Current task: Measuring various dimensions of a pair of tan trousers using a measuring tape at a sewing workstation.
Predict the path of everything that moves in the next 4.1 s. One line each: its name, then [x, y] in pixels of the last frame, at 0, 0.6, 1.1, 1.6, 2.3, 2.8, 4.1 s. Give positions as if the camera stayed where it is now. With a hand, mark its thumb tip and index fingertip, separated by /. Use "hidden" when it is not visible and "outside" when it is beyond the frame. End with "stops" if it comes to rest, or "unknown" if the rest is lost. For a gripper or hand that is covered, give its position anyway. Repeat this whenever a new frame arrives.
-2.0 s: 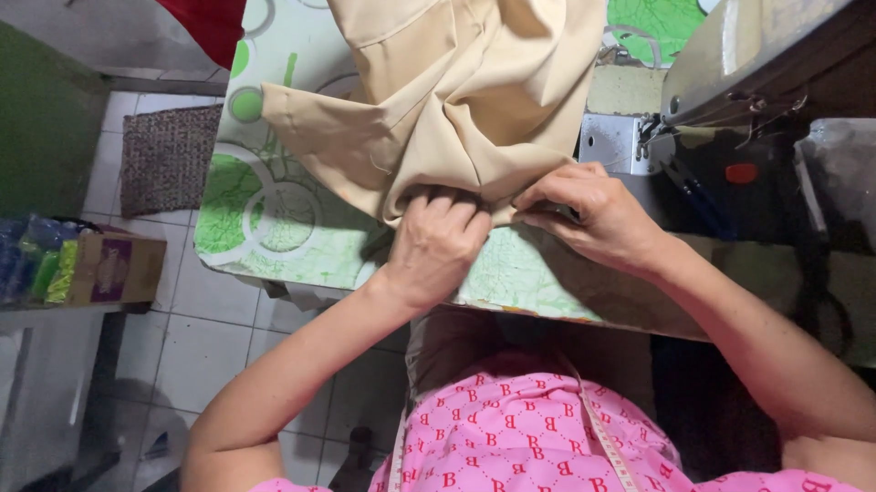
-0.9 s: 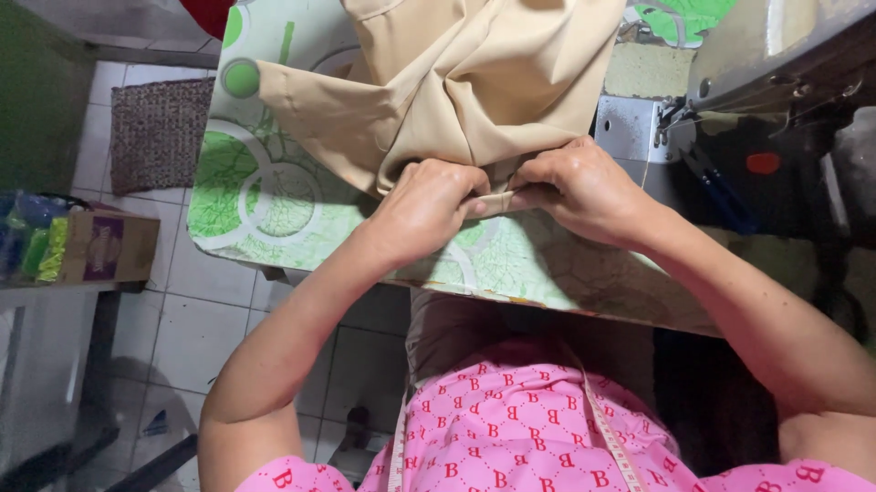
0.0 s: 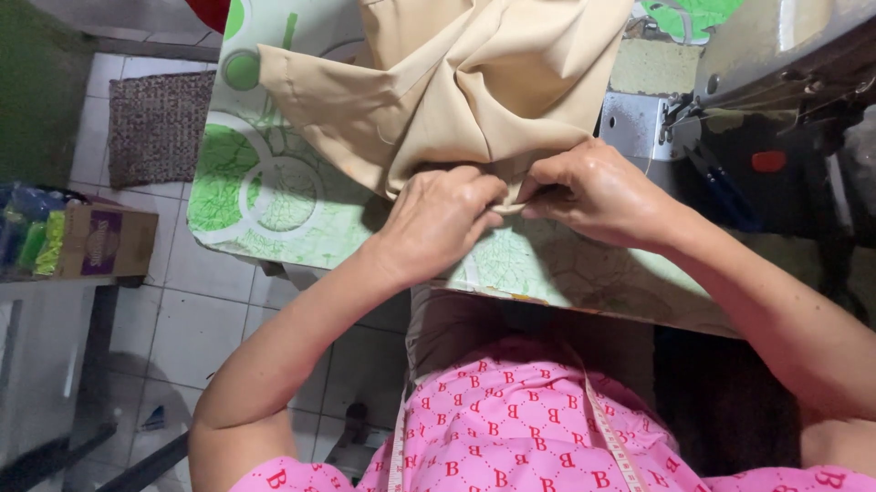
tan trousers: [458, 89] [459, 91] [457, 95] [455, 96] [454, 95] [456, 95] [479, 58]
left hand: [496, 212]/[493, 205] [504, 213]/[502, 208] [499, 203]/[479, 203] [495, 201]/[475, 202] [497, 205]/[507, 188] [495, 210]/[506, 207] [522, 196]/[521, 201]
right hand: [523, 213]/[522, 202] [522, 208]/[518, 199] [520, 198]/[522, 188] [530, 197]/[527, 185] [523, 198]/[523, 188] [516, 197]/[528, 200] [584, 220]/[568, 207]

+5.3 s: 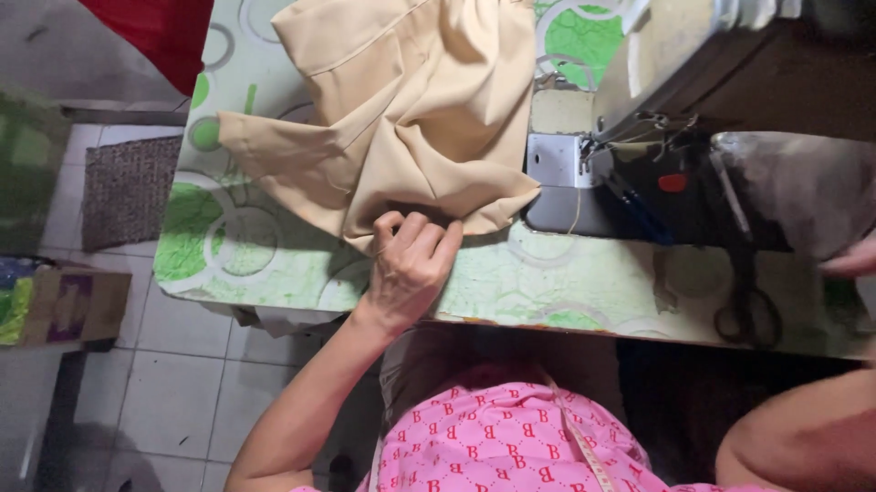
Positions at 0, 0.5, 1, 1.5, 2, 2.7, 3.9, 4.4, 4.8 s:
tan trousers: [411, 120] [401, 131] [400, 134] [400, 135] [403, 132] [411, 126] [394, 98] [382, 139] [262, 164]
left hand: [451, 230]/[459, 230] [452, 234]/[455, 235] [453, 232]/[454, 233] [453, 233]/[453, 235] [447, 233]/[449, 236] [464, 229]/[466, 230] [291, 162]/[313, 176] [291, 183]/[282, 184] [27, 70]/outside
right hand: [711, 267]/[722, 258] [507, 225]/[492, 225] [502, 212]/[491, 227] [500, 215]/[487, 232] [475, 222]/[479, 233] [477, 225]/[478, 218] [522, 12]/[498, 8] [382, 10]/[374, 16] outside

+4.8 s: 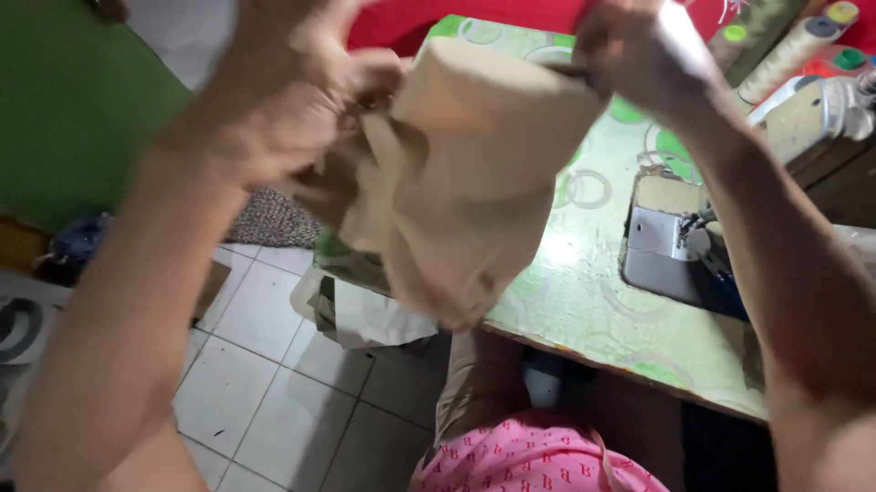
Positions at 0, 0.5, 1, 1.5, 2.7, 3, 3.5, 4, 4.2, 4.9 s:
tan trousers: [458, 171] [428, 222] [440, 219] [446, 237] [456, 229] [483, 216] [518, 200] [517, 206] [510, 207] [502, 203]
left hand: [403, 83]/[414, 50] [394, 134]/[428, 131] [393, 141]/[402, 115] [423, 200]/[412, 186] [414, 311]/[390, 210] [395, 203]/[398, 207] [465, 172]/[466, 173] [573, 322]/[561, 298] [578, 356]/[558, 296] [535, 294]/[532, 299]
right hand: [601, 59]/[576, 64] [512, 162]/[482, 165] [637, 168]/[605, 162] [630, 233]/[615, 212] [539, 155]/[527, 153] [578, 168]/[567, 153] [615, 238]/[605, 212] [629, 278]/[594, 269] [603, 318]/[582, 308] [562, 299]/[548, 291]

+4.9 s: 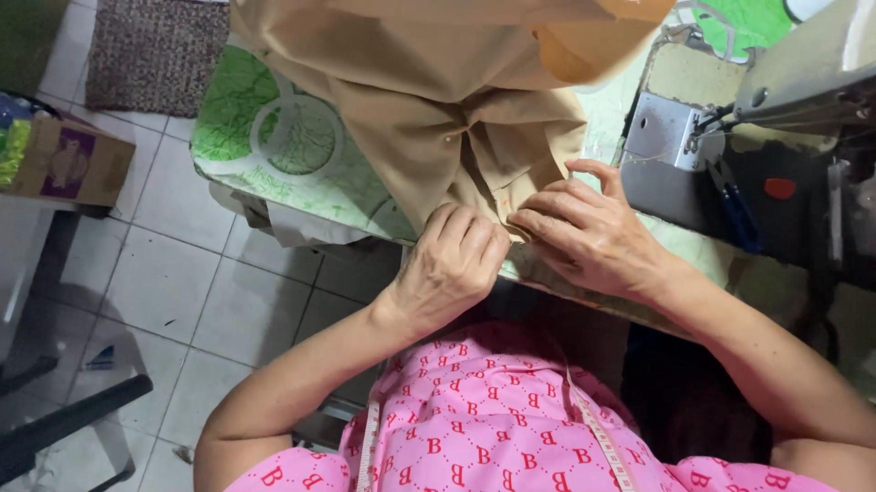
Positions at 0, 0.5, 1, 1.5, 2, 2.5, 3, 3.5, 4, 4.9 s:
left hand: [497, 230]/[492, 233] [482, 229]/[482, 228] [480, 233]/[497, 215] [476, 232]/[496, 209] [459, 228]/[485, 214] [471, 233]/[472, 230] [463, 204]/[459, 204] [464, 203]/[492, 192] [463, 198]/[489, 193] [488, 235]/[485, 239]
right hand: [531, 229]/[514, 219] [517, 221]/[513, 215] [520, 221]/[515, 210] [537, 199]/[526, 188] [512, 227]/[499, 216] [499, 232]/[498, 210] [500, 201]/[507, 196] [507, 197]/[509, 195] [519, 190]/[516, 176] [503, 229]/[510, 222]

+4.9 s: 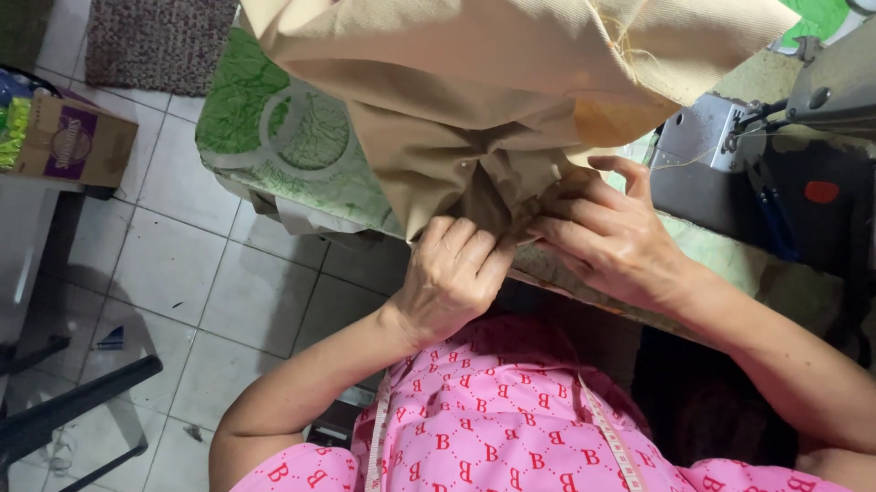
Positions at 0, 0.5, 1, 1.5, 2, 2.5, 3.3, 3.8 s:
left hand: [514, 244]/[509, 246] [507, 253]/[504, 255] [504, 235]/[516, 233] [503, 229]/[493, 225] [508, 219]/[487, 217] [512, 219]/[515, 205] [519, 229]/[514, 230] [505, 214]/[513, 209]
right hand: [528, 236]/[536, 228] [530, 235]/[537, 233] [531, 231]/[530, 225] [534, 209]/[537, 206] [532, 196]/[532, 191] [534, 201]/[532, 194] [567, 182]/[562, 187] [545, 211]/[543, 202]

